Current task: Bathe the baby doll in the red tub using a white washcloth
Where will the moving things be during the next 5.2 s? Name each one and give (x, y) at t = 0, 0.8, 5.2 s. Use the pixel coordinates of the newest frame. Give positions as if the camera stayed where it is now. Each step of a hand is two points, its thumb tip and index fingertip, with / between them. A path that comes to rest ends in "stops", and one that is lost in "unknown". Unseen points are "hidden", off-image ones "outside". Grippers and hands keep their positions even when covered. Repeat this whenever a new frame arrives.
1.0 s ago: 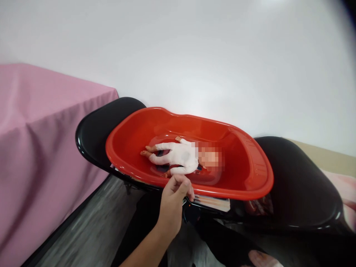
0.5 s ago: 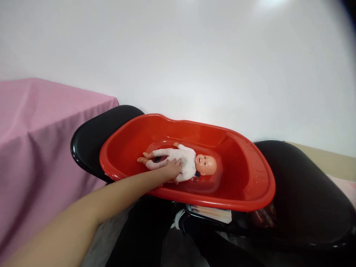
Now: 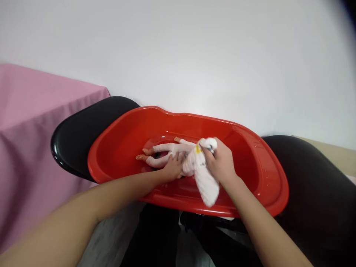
baby doll with white body: (181, 154) (182, 150) (179, 143)
white washcloth: (202, 171) (189, 164) (187, 163)
left hand: (180, 171)/(188, 158) (184, 164)/(190, 159) (183, 145)/(186, 144)
right hand: (203, 144)/(206, 149) (185, 175)/(185, 173) (187, 164)/(183, 162)

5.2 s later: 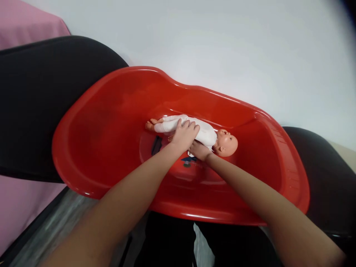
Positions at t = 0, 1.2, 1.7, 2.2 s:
white washcloth: (192, 151) (213, 161) (220, 160) (215, 170)
left hand: (194, 131)/(196, 130) (192, 133)/(195, 131) (191, 136)/(194, 132) (191, 138)/(193, 138)
right hand: (192, 152)/(187, 149) (211, 155)/(207, 156) (223, 156)/(217, 155) (220, 171)/(214, 172)

